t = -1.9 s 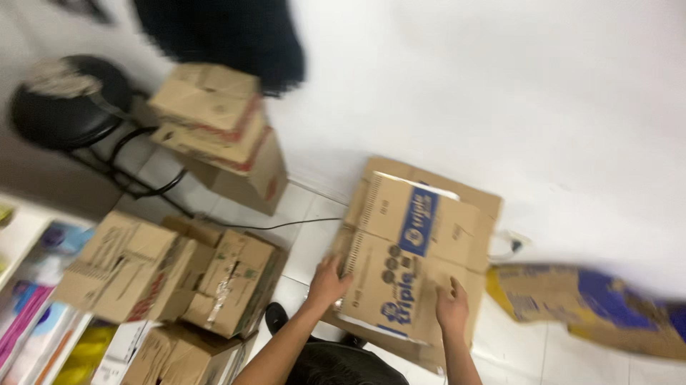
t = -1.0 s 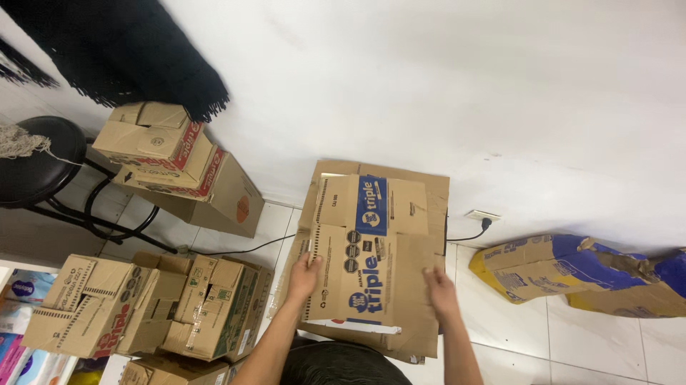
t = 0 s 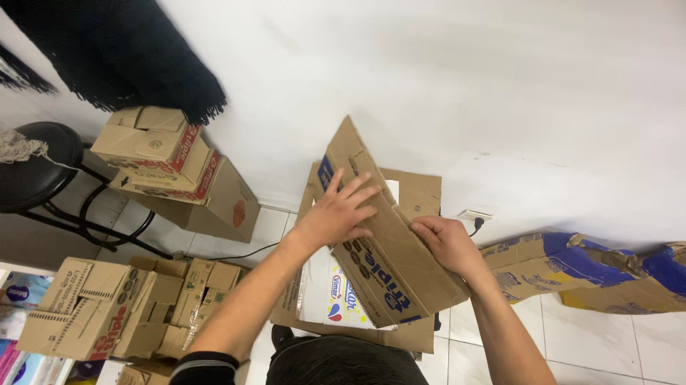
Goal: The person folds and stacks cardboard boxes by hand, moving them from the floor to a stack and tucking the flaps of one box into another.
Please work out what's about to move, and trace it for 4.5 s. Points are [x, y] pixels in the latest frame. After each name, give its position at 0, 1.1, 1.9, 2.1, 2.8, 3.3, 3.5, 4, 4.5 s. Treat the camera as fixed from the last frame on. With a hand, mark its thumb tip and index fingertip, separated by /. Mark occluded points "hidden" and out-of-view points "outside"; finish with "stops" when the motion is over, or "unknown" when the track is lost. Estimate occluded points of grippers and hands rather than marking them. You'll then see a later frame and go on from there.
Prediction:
brown cardboard box with blue triple logo: [384, 230] [366, 236] [368, 227] [361, 232] [356, 234] [367, 248] [373, 254] [374, 247] [373, 245]
left hand: [368, 237]/[375, 209] [354, 245]/[336, 231] [318, 229]/[312, 196] [305, 224]/[310, 200] [291, 243]/[307, 221] [340, 240]/[330, 228] [345, 248]/[339, 234] [359, 250]/[375, 224] [356, 233]/[352, 216]
right hand: [415, 226]/[405, 226] [443, 212]/[435, 207] [388, 224]/[393, 175] [373, 231]/[371, 199] [343, 267]/[339, 230] [351, 284]/[352, 265] [355, 288]/[349, 268] [352, 281]/[355, 264] [351, 283]/[354, 259]

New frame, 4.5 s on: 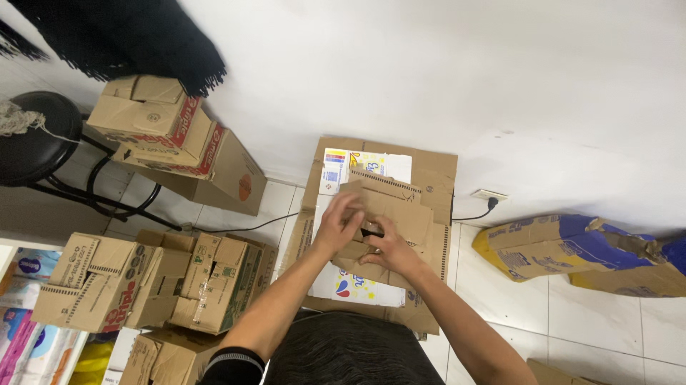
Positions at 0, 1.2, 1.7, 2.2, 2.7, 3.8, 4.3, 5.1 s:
brown cardboard box with blue triple logo: [383, 227] [390, 235] [377, 236] [377, 237] [373, 231] [362, 227] stops
left hand: [365, 214]/[362, 196] [311, 208]/[334, 212] [319, 247]/[323, 232] [322, 317]/[365, 281] [342, 242]/[343, 213] [310, 220]/[296, 192] [306, 236]/[318, 212] [355, 234]/[352, 228]
right hand: [358, 264]/[362, 240] [472, 239]/[449, 232] [427, 274]/[416, 277] [415, 262]/[438, 240] [426, 265]/[433, 245] [393, 215]/[389, 177] [339, 266]/[347, 224] [350, 261]/[357, 246]

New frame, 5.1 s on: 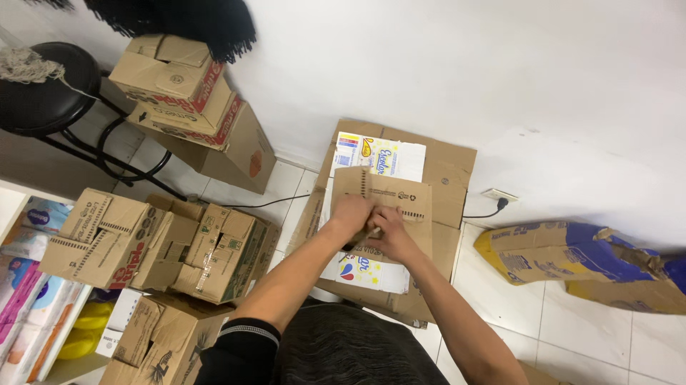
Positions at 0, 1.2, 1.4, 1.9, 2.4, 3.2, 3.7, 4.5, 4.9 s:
brown cardboard box with blue triple logo: [382, 214] [378, 214] [331, 205] [125, 328] outside outside outside [155, 324] [155, 324]
white Escolar cardboard box: [375, 166] [375, 166] [375, 166] [375, 166] [375, 166] [375, 166] [375, 166] [378, 213] [381, 212]
left hand: [371, 217]/[367, 211] [334, 218]/[327, 212] [285, 223]/[284, 212] [115, 363]/[132, 357] outside outside outside [339, 247]/[320, 233] [339, 239]/[323, 232]
right hand: [363, 244]/[372, 229] [427, 215]/[431, 217] [392, 195]/[394, 210] [198, 273]/[209, 256] [122, 333]/[142, 313] [126, 326]/[150, 305] [159, 305]/[174, 291] [419, 258]/[431, 253] [410, 251]/[420, 250]

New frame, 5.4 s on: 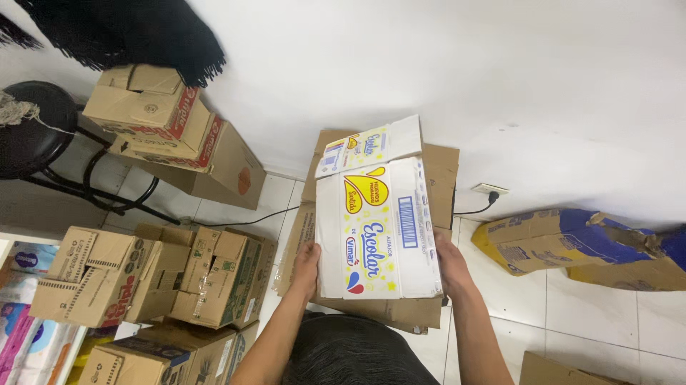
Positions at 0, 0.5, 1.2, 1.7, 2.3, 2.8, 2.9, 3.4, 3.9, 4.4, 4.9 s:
white Escolar cardboard box: [375, 212] [379, 203] [375, 199] [367, 211] [365, 211] [364, 213] [366, 214] [373, 210] [371, 213] [379, 206] [369, 226]
left hand: [317, 242]/[322, 245] [361, 237]/[347, 213] [372, 219]/[357, 218] [362, 215]/[349, 189] [298, 215]/[306, 200] [313, 214]/[298, 200] [319, 207]/[302, 197] [328, 202]/[318, 189] [326, 210]/[305, 208] [304, 214]/[308, 210] [346, 250]/[338, 214]
right hand: [431, 233]/[421, 230] [458, 208]/[446, 206] [451, 209]/[465, 184] [418, 208]/[411, 200] [373, 241]/[369, 208] [377, 257]/[370, 234] [377, 258]/[372, 235] [371, 238]/[367, 202] [423, 202]/[434, 202] [457, 218]/[445, 210] [435, 245]/[442, 220]

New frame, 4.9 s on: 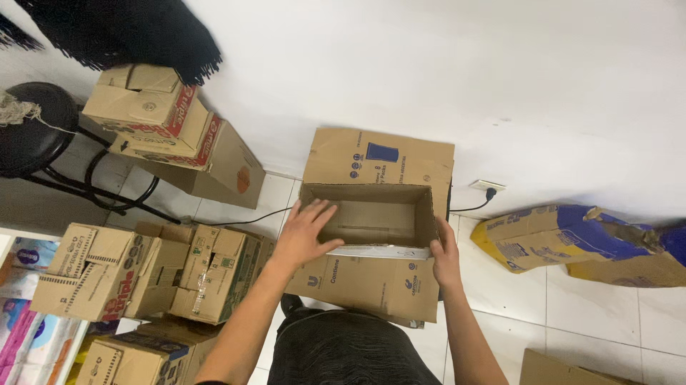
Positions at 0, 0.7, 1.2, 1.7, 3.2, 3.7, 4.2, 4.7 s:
white Escolar cardboard box: [368, 221] [370, 221] [365, 216] [361, 219] [364, 221] [346, 218] [210, 262] [187, 278]
left hand: [344, 244]/[336, 208] [357, 229]/[353, 197] [341, 217]/[333, 192] [297, 223]/[297, 202] [334, 230]/[326, 201] [288, 232]/[278, 221] [186, 312]/[177, 316] [188, 318]/[178, 331]
right hand: [432, 239]/[439, 214] [445, 246]/[445, 224] [406, 232]/[405, 222] [369, 241]/[366, 212] [362, 230]/[370, 214] [402, 202]/[405, 201] [232, 212]/[243, 204] [195, 233]/[203, 227]

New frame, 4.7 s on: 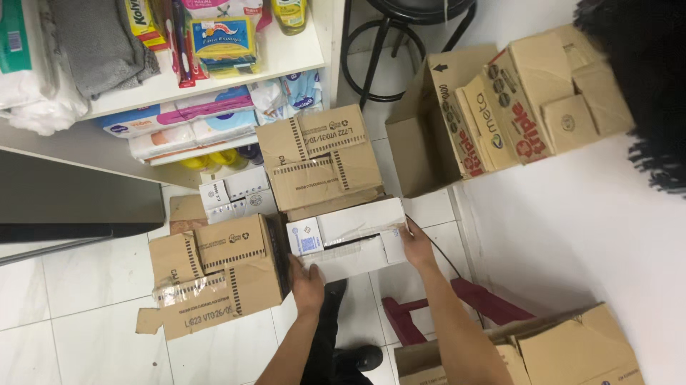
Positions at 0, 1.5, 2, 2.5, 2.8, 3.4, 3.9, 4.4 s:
white Escolar cardboard box: [348, 240] [369, 283] stops
large brown Doy Packs cardboard box: [525, 355] [462, 348] [466, 356] [504, 353] outside outside outside [561, 375]
left hand: [310, 263]/[290, 254] [474, 367]/[461, 335] [500, 369]/[488, 356] [501, 359]/[489, 362] [488, 382]/[491, 371] outside outside outside
right hand: [401, 222]/[404, 216] outside outside outside outside outside outside outside

